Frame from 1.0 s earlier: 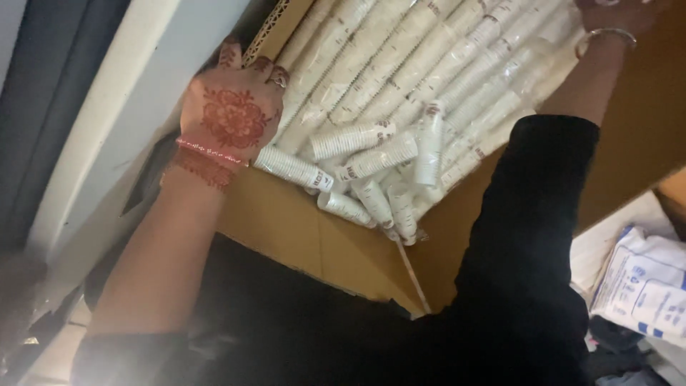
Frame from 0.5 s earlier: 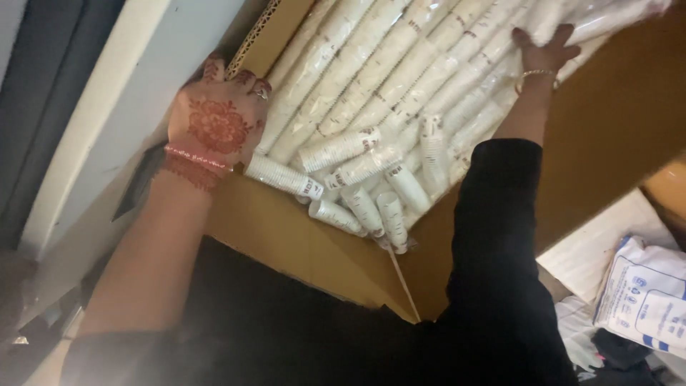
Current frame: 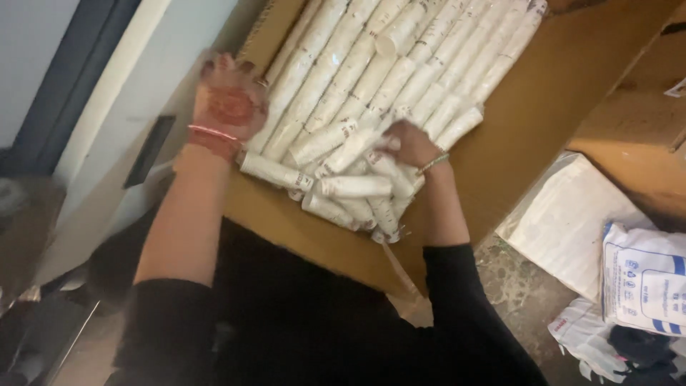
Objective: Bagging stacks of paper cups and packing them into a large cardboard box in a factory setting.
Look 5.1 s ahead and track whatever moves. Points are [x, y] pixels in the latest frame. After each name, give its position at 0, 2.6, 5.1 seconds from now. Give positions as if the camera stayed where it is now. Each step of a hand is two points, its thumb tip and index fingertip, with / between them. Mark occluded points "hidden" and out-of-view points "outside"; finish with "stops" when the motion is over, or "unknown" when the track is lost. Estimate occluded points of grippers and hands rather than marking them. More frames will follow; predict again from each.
left hand: [262, 102]/[257, 90] [172, 257]/[172, 251] [142, 306]/[148, 294]

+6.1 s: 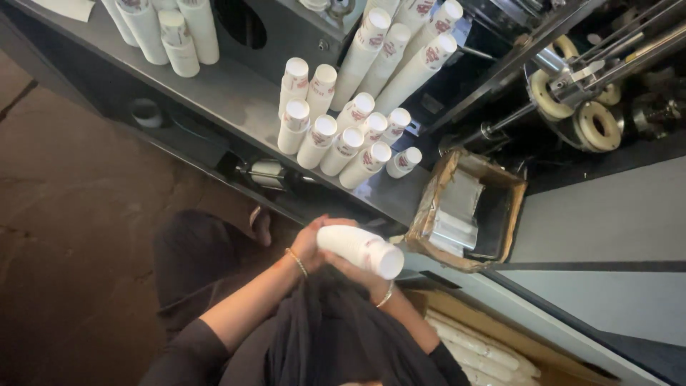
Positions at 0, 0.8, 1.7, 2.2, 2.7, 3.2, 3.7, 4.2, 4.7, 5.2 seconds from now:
tall stack of white paper cups: [361, 250] [410, 171] [406, 152] stops
left hand: [327, 215]/[351, 224] [370, 163]/[358, 167] [247, 212]/[241, 213] [188, 309]/[172, 290] [217, 309]/[214, 282] [249, 284]/[248, 264] [247, 242]/[243, 238] [118, 173]/[112, 173] outside outside
right hand: [321, 256]/[327, 227] [377, 189]/[397, 179] [367, 213]/[391, 193] [368, 217]/[391, 191] [363, 221]/[387, 191] [361, 221]/[384, 191] [365, 219]/[387, 192] [337, 226]/[348, 207] [43, 27]/[55, 36] outside

